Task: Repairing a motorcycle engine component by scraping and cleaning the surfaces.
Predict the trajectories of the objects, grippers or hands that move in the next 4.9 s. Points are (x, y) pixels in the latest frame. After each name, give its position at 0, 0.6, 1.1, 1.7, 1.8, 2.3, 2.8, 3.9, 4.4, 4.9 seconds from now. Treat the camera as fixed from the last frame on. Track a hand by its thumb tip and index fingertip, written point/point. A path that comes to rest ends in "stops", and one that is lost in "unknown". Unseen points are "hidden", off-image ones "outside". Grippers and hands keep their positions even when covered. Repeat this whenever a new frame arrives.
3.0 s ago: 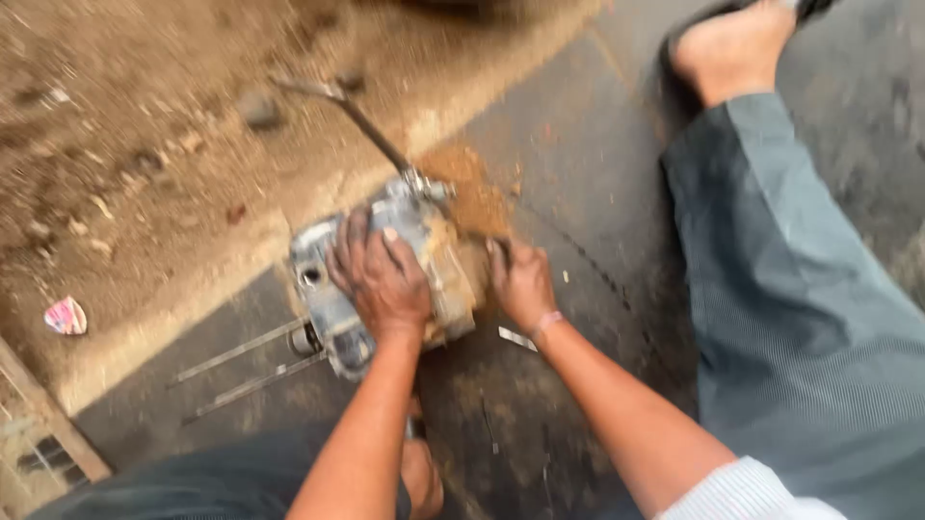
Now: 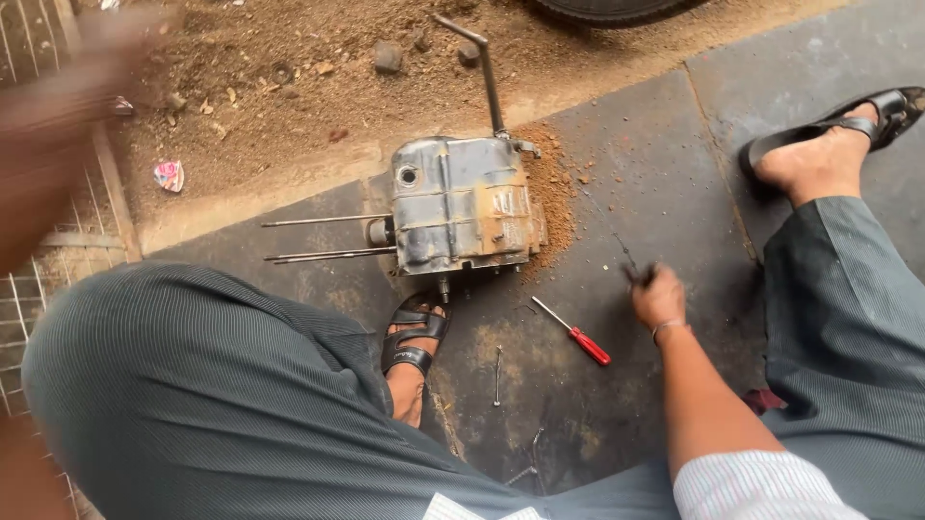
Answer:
flat metal scraper blade: (632, 273) (501, 198) (521, 223) (511, 240) (511, 245) (523, 246) (521, 266) (529, 237) (521, 234) (508, 228)
left hand: (244, 155)/(184, 77) (454, 199)/(464, 144) (472, 190)/(465, 150) (458, 251)/(471, 147) (464, 203)/(468, 151) (467, 207)/(477, 145) (467, 201)/(479, 153) (464, 251)/(483, 156) (462, 257)/(480, 163) (469, 232)/(482, 160)
right hand: (632, 279)/(644, 279) (527, 205)/(517, 198) (554, 237)/(535, 221) (515, 274)/(516, 244) (514, 274)/(513, 247) (523, 272)/(523, 251) (522, 278)/(521, 267) (524, 255)/(528, 232) (525, 262)/(523, 236) (514, 266)/(511, 234)

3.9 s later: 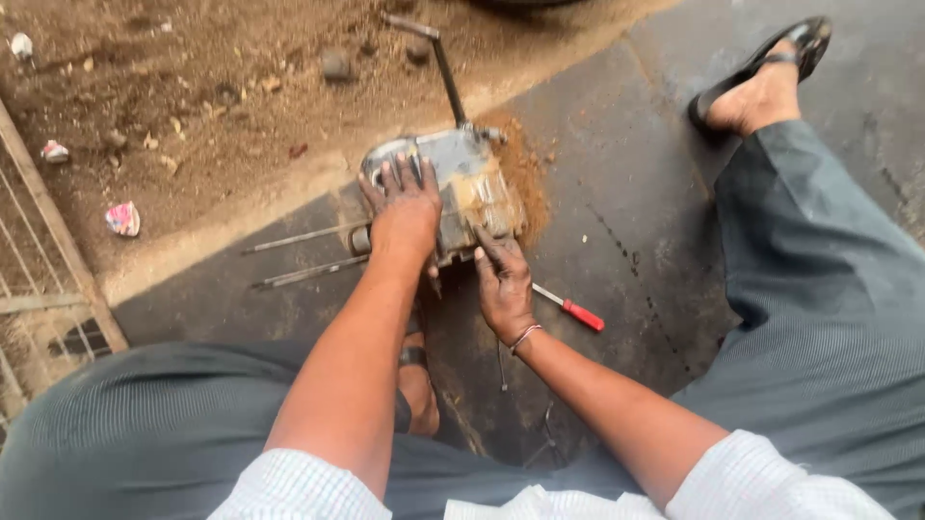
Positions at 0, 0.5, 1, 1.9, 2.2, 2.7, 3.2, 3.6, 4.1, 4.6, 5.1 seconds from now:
flat metal scraper blade: (477, 231) (471, 229) (460, 225) (472, 243) (478, 245) (470, 246) (477, 256) (477, 251) (483, 243) (487, 257) (505, 215)
left hand: (420, 255)/(421, 158) (420, 261)/(419, 165) (421, 235)/(420, 162) (409, 207)/(414, 161) (415, 261)/(411, 161) (410, 218)/(411, 162) (412, 254)/(416, 170) (408, 244)/(413, 169) (410, 251)/(410, 161) (413, 258)/(412, 156) (400, 201)/(407, 154)
right hand: (478, 249)/(477, 225) (480, 255)/(473, 231) (470, 262)/(462, 230) (484, 280)/(482, 252) (495, 267)/(486, 244) (482, 275)/(471, 250) (489, 286)/(483, 260) (495, 275)/(485, 251) (512, 268)/(503, 246) (496, 266)/(494, 254) (520, 224)/(519, 215)

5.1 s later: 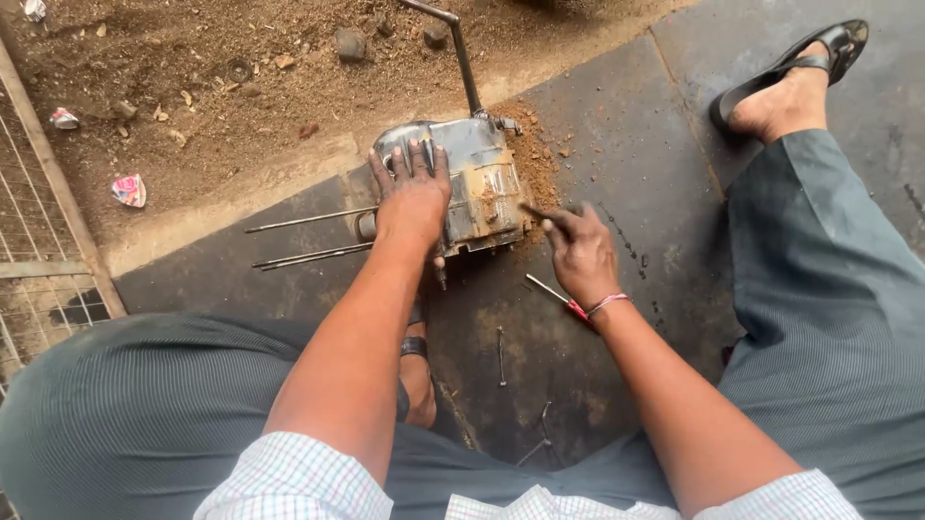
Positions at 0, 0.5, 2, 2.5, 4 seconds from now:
flat metal scraper blade: (532, 211) (497, 202) (505, 216) (510, 239) (523, 235)
left hand: (423, 189)/(436, 141) (421, 201)/(436, 146) (427, 207)/(437, 149) (426, 209)/(435, 144) (429, 198)/(441, 148)
right hand: (547, 221)/(547, 212) (522, 203)/(511, 206) (520, 221)/(515, 217) (516, 243)/(525, 237) (520, 234)/(521, 239)

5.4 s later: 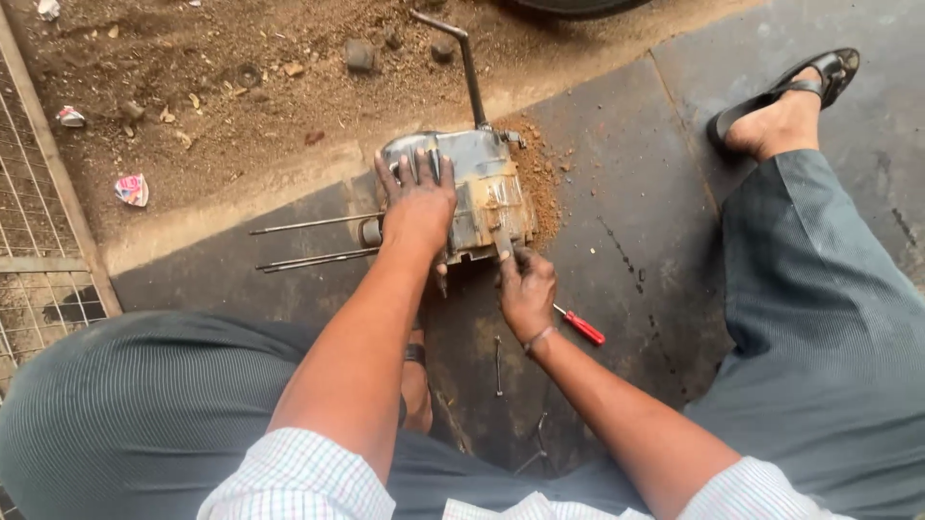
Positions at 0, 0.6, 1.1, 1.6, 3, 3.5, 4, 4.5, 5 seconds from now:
flat metal scraper blade: (504, 247) (504, 252) (493, 250) (498, 262) (502, 217) (517, 211) (482, 201) (472, 201) (471, 196)
left hand: (433, 265)/(442, 154) (433, 249)/(441, 158) (428, 241)/(439, 166) (430, 247)/(439, 169) (424, 217)/(439, 168) (423, 270)/(433, 166) (424, 184)/(391, 153) (420, 187)/(388, 161) (412, 185)/(386, 159)
right hand: (505, 252)/(501, 260) (506, 260)/(508, 265) (501, 268)/(503, 266) (497, 266)/(494, 263) (517, 219)/(512, 215) (529, 211)/(533, 206) (494, 201)/(495, 194) (479, 198)/(485, 194) (477, 197)/(481, 192)

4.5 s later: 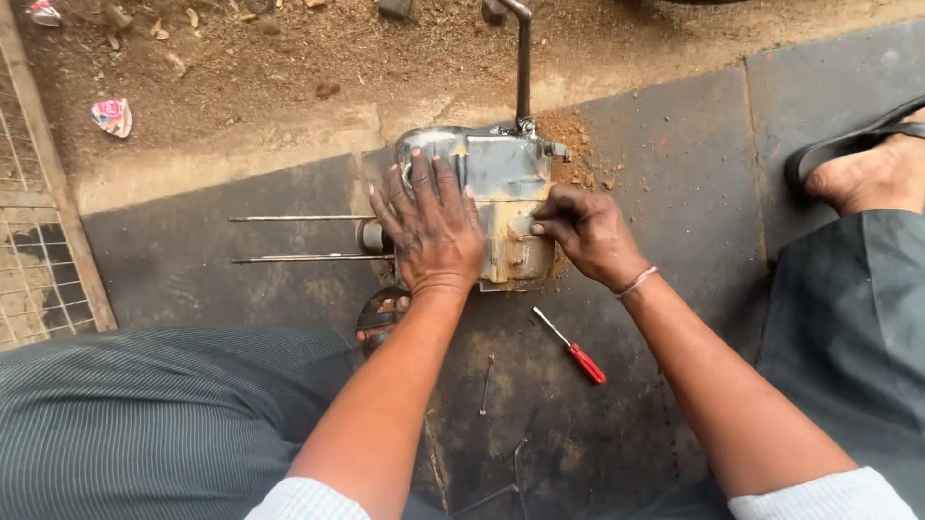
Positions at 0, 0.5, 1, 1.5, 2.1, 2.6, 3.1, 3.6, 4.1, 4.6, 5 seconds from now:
metal engine crankcase with studs and kick lever: (474, 209) (474, 209) (474, 209) (474, 209) (474, 209) (474, 209) (474, 209) (474, 209) (474, 209) (464, 218) (620, 248)
flat metal scraper blade: (526, 227) (527, 223) (532, 221) (536, 223) (539, 229) (530, 228) (530, 248) (528, 243) (676, 297) (747, 278) (771, 280)
left hand: (467, 198)/(434, 159) (459, 194)/(433, 157) (455, 197)/(433, 155) (444, 202)/(427, 157) (448, 208)/(426, 162) (449, 204)/(426, 160) (451, 201)/(428, 160) (448, 204)/(427, 158) (381, 191)/(342, 174) (254, 205)/(245, 221) (598, 201)/(537, 170)
right hand: (535, 225)/(544, 222) (534, 226)/(540, 220) (541, 221)/(548, 220) (546, 224)/(561, 223) (540, 221)/(553, 240) (535, 226)/(545, 232) (531, 263)/(548, 255) (527, 259)/(542, 246) (666, 312)/(693, 286) (730, 290)/(756, 272) (764, 287)/(781, 281)

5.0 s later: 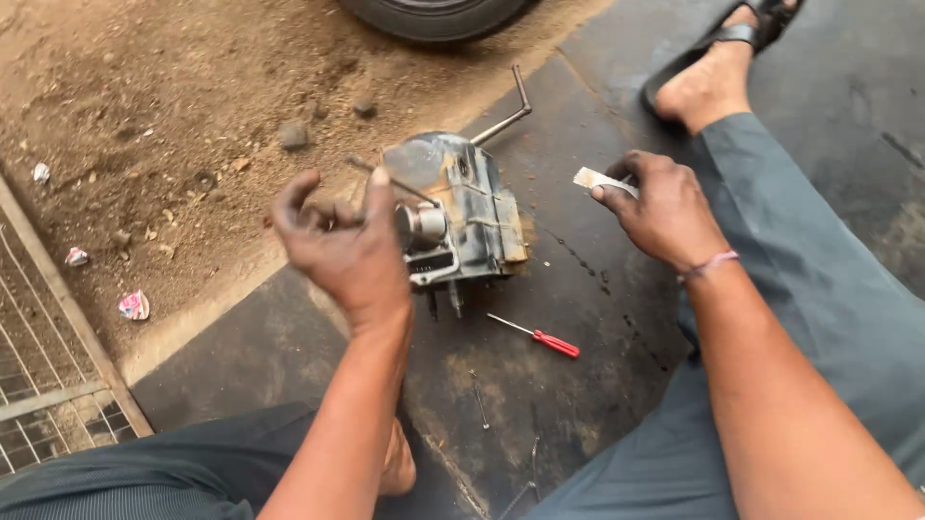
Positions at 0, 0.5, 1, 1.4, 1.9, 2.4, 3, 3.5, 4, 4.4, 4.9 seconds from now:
metal engine crankcase with studs and kick lever: (451, 209) (451, 212) (456, 211) (387, 246) (364, 243) stops
flat metal scraper blade: (603, 182) (615, 165) (624, 138) (583, 141) (459, 215) (409, 267) (397, 268) (379, 267) (375, 265) (379, 260) (397, 275)
left hand: (376, 183)/(318, 181) (320, 195)/(290, 196) (384, 205)/(354, 193) (201, 293)/(219, 305) (289, 232)/(258, 222) (340, 218)/(312, 201) (340, 214)/(312, 198) (342, 216)/(315, 199) (338, 217)/(313, 197) stops
right hand: (596, 190)/(617, 179) (607, 175)/(625, 157) (616, 144)/(632, 129) (574, 151)/(594, 133) (462, 226)/(462, 205) (419, 279)/(422, 273) (399, 276)/(408, 275) (387, 283)/(394, 279) (386, 277)/(387, 269) (385, 272)/(391, 270) (402, 282)/(409, 280)

